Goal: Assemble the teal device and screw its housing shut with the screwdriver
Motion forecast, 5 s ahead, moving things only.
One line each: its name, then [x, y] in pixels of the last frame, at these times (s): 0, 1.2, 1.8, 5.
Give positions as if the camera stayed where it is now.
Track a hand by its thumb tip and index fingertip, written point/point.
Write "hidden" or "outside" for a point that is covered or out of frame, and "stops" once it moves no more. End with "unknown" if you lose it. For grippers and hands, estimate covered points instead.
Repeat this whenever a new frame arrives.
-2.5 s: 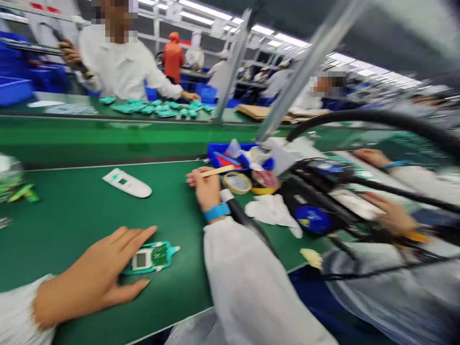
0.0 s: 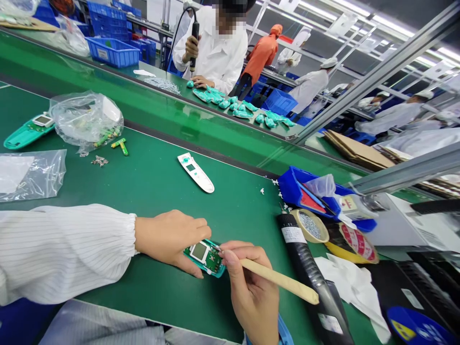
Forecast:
white housing cover: [196, 172] [196, 172] [196, 172] outside
wooden-handled pick tool: [275, 278] [302, 274] [260, 219] [273, 236]
right hand: [229, 253]/[228, 260] [261, 248]/[253, 251] [256, 225]/[263, 212] outside

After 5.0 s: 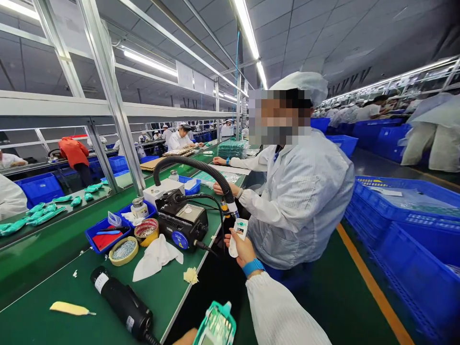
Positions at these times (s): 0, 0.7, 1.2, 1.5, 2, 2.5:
teal device body with circuit board: hidden hidden [250, 266] [119, 314] outside outside
white housing cover: [238, 237] [237, 245] [236, 253] [235, 259] outside outside

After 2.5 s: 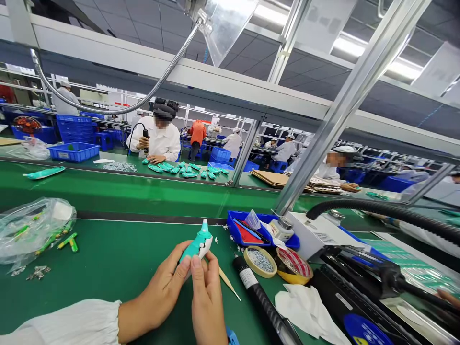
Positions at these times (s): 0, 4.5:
teal device body with circuit board: [195, 247] [183, 258]
white housing cover: [204, 249] [179, 275]
left hand: [190, 256]/[197, 241] [195, 264]/[185, 275]
right hand: [197, 255]/[197, 246] [197, 244]/[183, 236]

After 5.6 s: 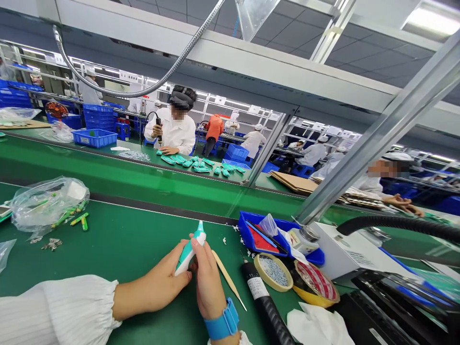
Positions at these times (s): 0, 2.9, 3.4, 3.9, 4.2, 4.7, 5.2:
teal device body with circuit board: [188, 251] hidden hidden [195, 274] [178, 254] [178, 262] [186, 271]
white housing cover: [188, 260] hidden hidden [190, 270] [181, 251] hidden hidden
black electric screwdriver: [266, 307] [266, 307] [266, 307] [266, 307] [266, 307] outside outside

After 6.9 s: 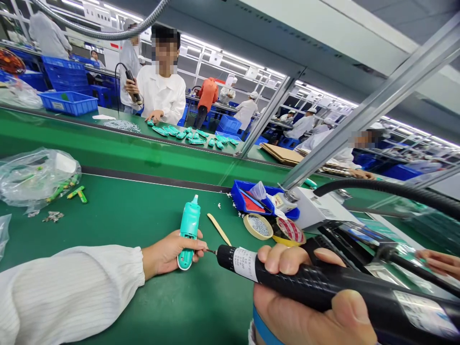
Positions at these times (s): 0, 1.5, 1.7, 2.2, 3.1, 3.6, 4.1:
teal device body with circuit board: [189, 230] [193, 236] [192, 236] [193, 236] [193, 238] [196, 240] [188, 229]
black electric screwdriver: [331, 289] [291, 262] [289, 260] [286, 258] [343, 233] [314, 223] [347, 271]
left hand: [208, 245]/[202, 236] [199, 218]/[200, 243] [198, 218]/[200, 243] [199, 218]/[201, 243] [212, 246]/[205, 244] [213, 247]/[206, 246] [207, 237]/[201, 231]
right hand: [353, 294]/[321, 253] [270, 251]/[259, 239] [267, 251]/[256, 237] [265, 249]/[254, 234] [331, 214]/[335, 215] [307, 209]/[311, 210] [344, 256]/[328, 239]

